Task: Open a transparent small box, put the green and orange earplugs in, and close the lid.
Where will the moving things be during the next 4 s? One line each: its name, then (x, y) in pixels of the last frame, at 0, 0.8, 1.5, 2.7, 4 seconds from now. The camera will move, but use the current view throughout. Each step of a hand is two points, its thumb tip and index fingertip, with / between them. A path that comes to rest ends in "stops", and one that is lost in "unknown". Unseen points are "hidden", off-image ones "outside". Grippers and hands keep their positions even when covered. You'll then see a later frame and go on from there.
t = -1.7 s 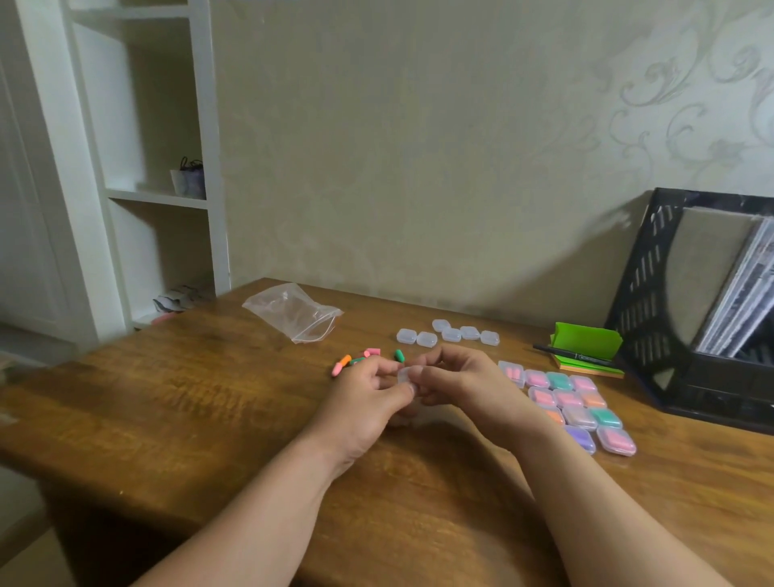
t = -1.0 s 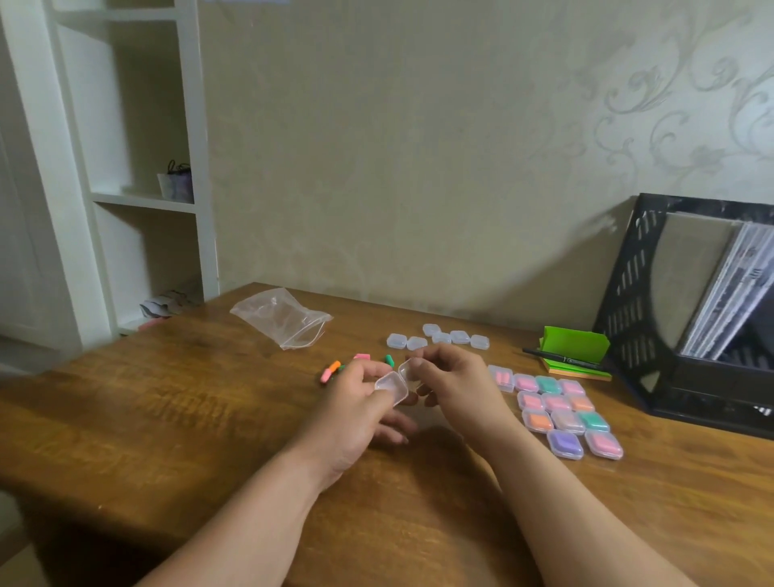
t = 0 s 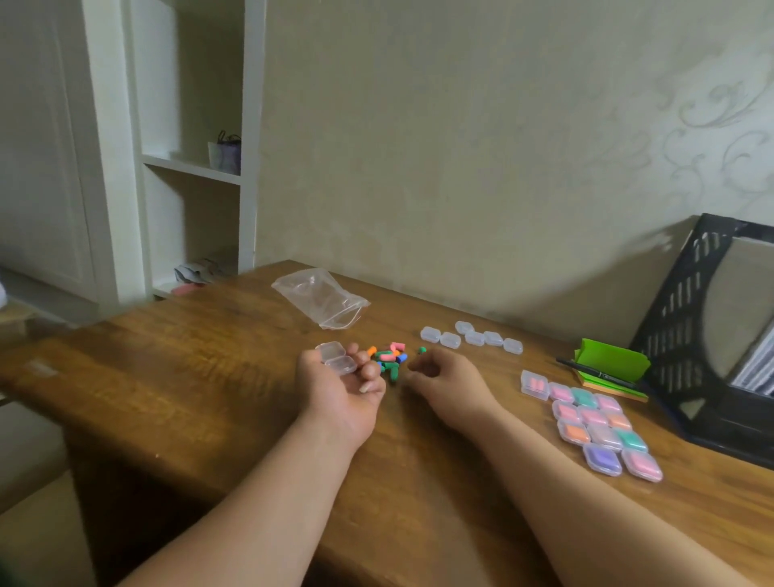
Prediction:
small transparent box: (336, 358) (385, 364) (368, 361) (377, 364) (378, 361)
green earplug: (394, 374) (408, 339) (368, 367) (378, 369) (378, 372)
green earplug: (421, 350) (421, 350) (421, 350) (399, 341) (376, 366)
left hand: (335, 353)/(359, 350) (385, 358)/(408, 356) (370, 356)/(399, 356) (379, 358)/(404, 354) (373, 345)/(405, 347)
right hand: (405, 371)/(409, 366) (415, 343)/(415, 342) (456, 337)/(447, 332) (413, 346)/(408, 340) (375, 382)/(385, 315)

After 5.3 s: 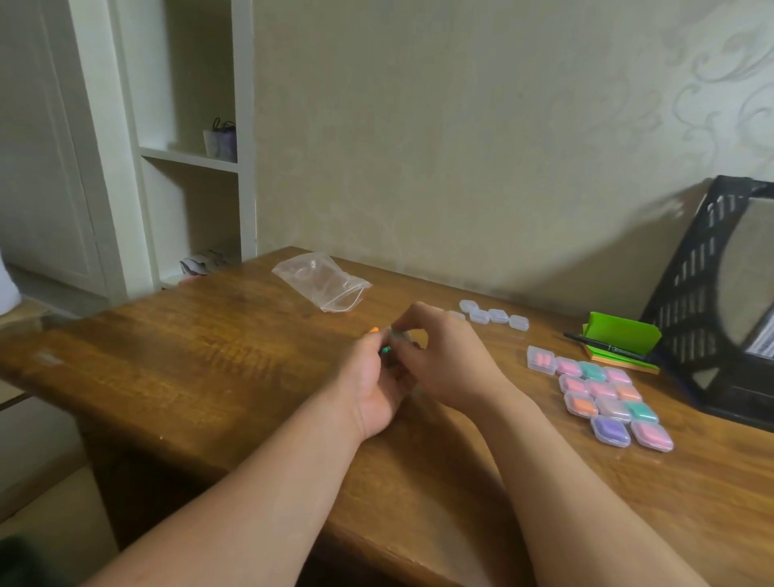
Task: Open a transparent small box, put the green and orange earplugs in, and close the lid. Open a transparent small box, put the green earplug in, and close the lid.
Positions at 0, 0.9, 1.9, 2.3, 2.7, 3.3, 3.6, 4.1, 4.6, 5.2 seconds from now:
small transparent box: (389, 346) (566, 409) hidden hidden hidden (585, 424) stops
small transparent box: (453, 319) (453, 319) (453, 319) (453, 319) (453, 322) (455, 343) (452, 344) (454, 350) (454, 357) (458, 361)
left hand: (390, 335)/(410, 336) (450, 355)/(460, 358) (414, 343)/(441, 352) (398, 346)/(423, 358) (400, 349)/(424, 360) (440, 341)/(449, 345) (446, 341)/(447, 335) (457, 350)/(447, 337) (464, 360)/(455, 345) (458, 360)/(449, 357)
right hand: (395, 334)/(397, 330) (548, 415)/(540, 391) (516, 334)/(510, 334) (471, 340)/(468, 317) (456, 325)/(455, 316) (445, 349)/(453, 326) (459, 339)/(450, 323) (462, 346)/(454, 341) (461, 353)/(455, 352) (465, 347)/(453, 351)

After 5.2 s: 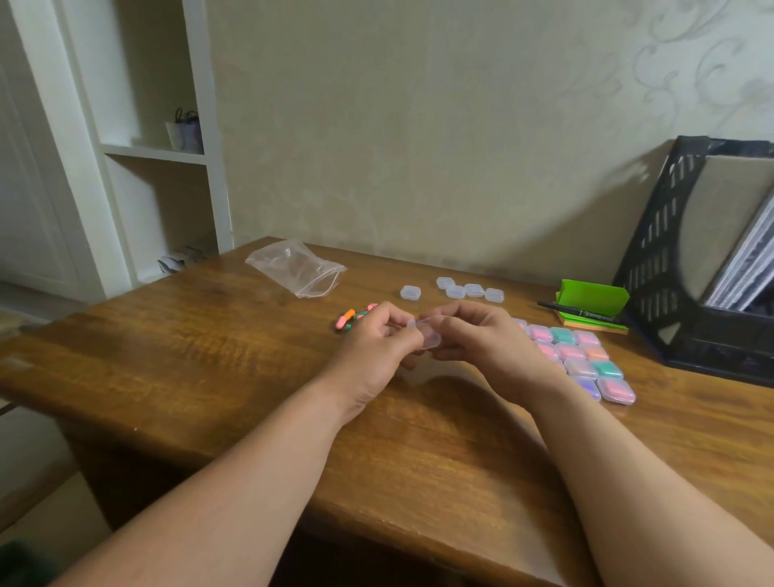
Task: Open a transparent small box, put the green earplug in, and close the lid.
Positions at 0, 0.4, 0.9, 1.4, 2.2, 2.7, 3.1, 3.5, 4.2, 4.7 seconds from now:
small transparent box: (427, 334) (418, 343) (355, 314) (306, 302) (302, 300) (304, 300) (305, 300) (340, 304) (290, 303) (289, 306)
green earplug: hidden hidden hidden (363, 326) (363, 326) (363, 326) (368, 328) (356, 279) (294, 308) (292, 312)
left hand: (427, 334)/(419, 331) (422, 356)/(431, 340) (358, 292)/(385, 309) (301, 287)/(326, 294) (298, 286)/(326, 291) (297, 283)/(328, 289) (301, 286)/(330, 290) (344, 294)/(364, 300) (297, 293)/(315, 291) (290, 299)/(314, 295)
right hand: (434, 321)/(424, 326) (437, 311)/(430, 318) (424, 309)/(411, 322) (391, 308)/(387, 313) (373, 326)/(369, 321) (371, 326)/(370, 323) (376, 326)/(375, 320) (369, 282)/(368, 281) (406, 288)/(397, 284) (387, 321)/(370, 308)

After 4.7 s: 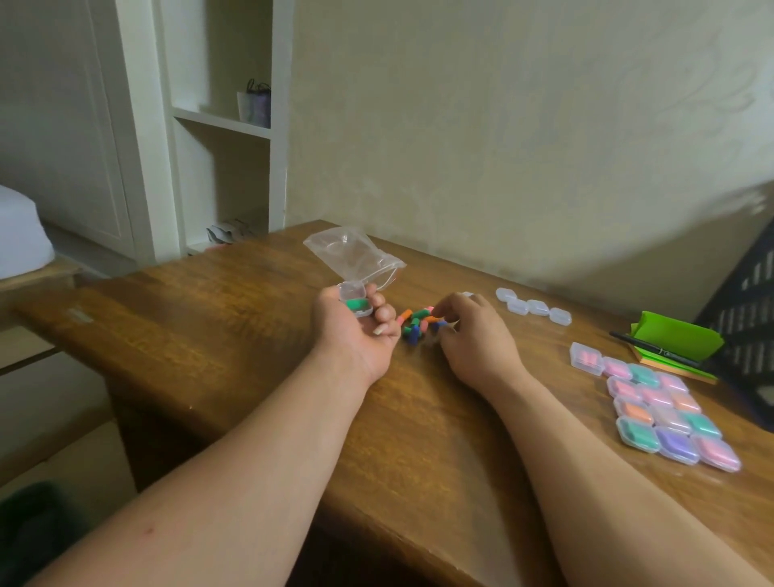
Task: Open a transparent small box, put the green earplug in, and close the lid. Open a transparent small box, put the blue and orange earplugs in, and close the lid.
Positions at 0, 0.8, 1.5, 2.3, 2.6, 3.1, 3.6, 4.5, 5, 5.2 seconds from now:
small transparent box: (356, 299) (361, 298) (395, 301) (401, 296) (404, 301) (408, 301) (417, 291) (588, 357) (591, 372) (592, 374)
green earplug: (415, 323) (423, 328) (396, 307) (399, 303) hidden hidden hidden hidden hidden hidden
left hand: (353, 291)/(378, 290) (359, 290)/(384, 291) (383, 291)/(422, 299) (392, 280)/(430, 288) (393, 281)/(422, 292) (396, 282)/(436, 293) (403, 279)/(426, 292) (464, 311)/(466, 334) (466, 317)/(464, 340) (461, 310)/(463, 336)
right hand: (449, 328)/(432, 311) (433, 318)/(428, 316) (413, 306)/(405, 306) (401, 309)/(417, 257) (404, 308)/(403, 289) (407, 302)/(412, 300) (422, 292)/(421, 287) (580, 364)/(582, 341) (588, 371)/(586, 356) (598, 352)/(598, 340)

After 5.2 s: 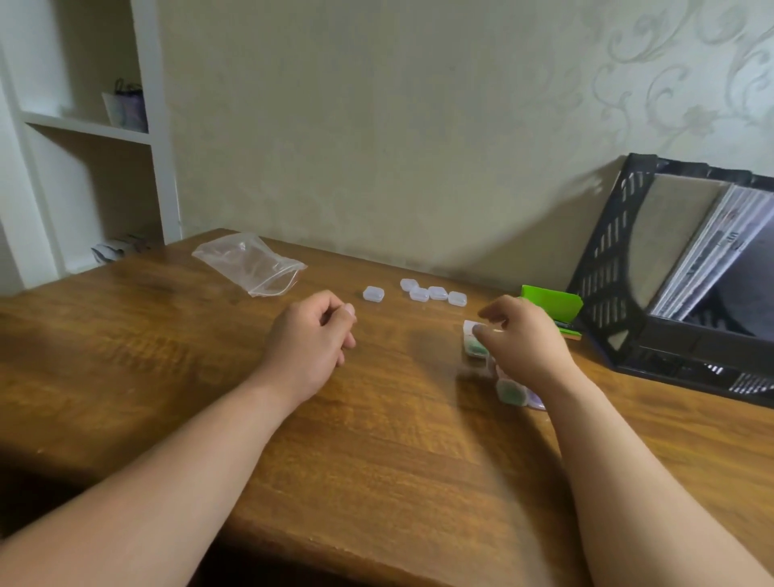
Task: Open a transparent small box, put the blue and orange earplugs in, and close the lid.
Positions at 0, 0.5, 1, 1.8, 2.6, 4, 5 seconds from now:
small transparent box: (374, 294) (374, 294) (380, 301) (391, 313) (384, 324) (383, 326) (381, 320)
left hand: (347, 305)/(352, 329) (276, 272)/(297, 292) (252, 270)/(287, 287) (389, 306)/(385, 327) (392, 325)/(378, 330) (393, 336)/(377, 336) (381, 320)/(369, 330)
right hand: (478, 326)/(479, 315) (399, 308)/(398, 294) (367, 299)/(362, 276) (385, 316)/(392, 299) (389, 324)/(384, 319) (392, 324)/(384, 328) (383, 322)/(378, 328)

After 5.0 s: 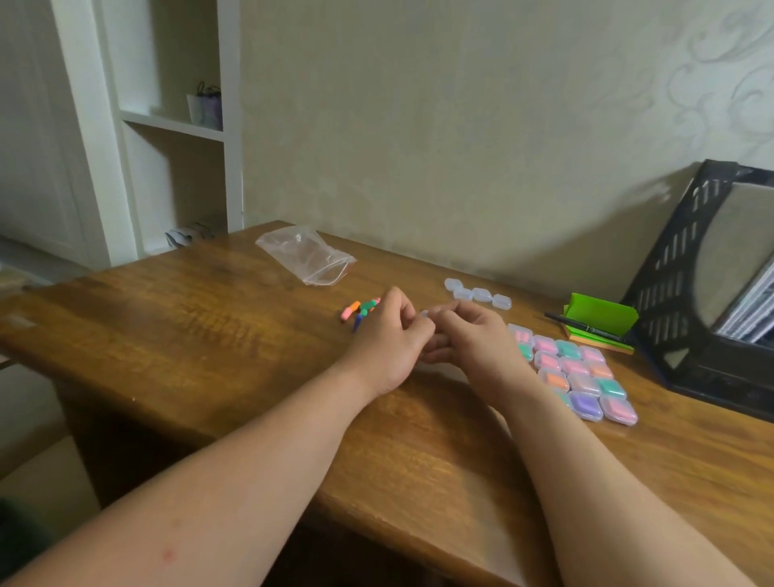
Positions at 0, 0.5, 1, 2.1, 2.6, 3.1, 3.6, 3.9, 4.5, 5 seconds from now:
small transparent box: (426, 316) (435, 317) (425, 333) (336, 294) (339, 288) (306, 300) (326, 301) (337, 301) (342, 299) (351, 300)
blue earplug: (386, 313) (386, 313) (386, 313) hidden hidden (316, 307) (334, 308) (344, 309) (351, 314) hidden
blue earplug: (358, 322) (358, 322) (358, 322) (358, 322) (358, 322) (358, 322) (347, 305) (340, 293) (344, 306) hidden
left hand: (427, 315)/(414, 323) (423, 331)/(427, 325) (431, 310)/(449, 333) (331, 284)/(355, 287) (337, 281)/(371, 284) (301, 294)/(328, 288) (321, 298)/(346, 293) (325, 290)/(361, 294) (331, 285)/(365, 290) (338, 288)/(378, 292)
right hand: (429, 317)/(423, 322) (456, 308)/(443, 302) (436, 312)/(416, 297) (390, 273)/(389, 274) (340, 298)/(344, 296) (380, 313)/(370, 305) (382, 304)/(379, 299) (354, 291)/(355, 296) (347, 322)/(350, 267) (355, 308)/(344, 291)

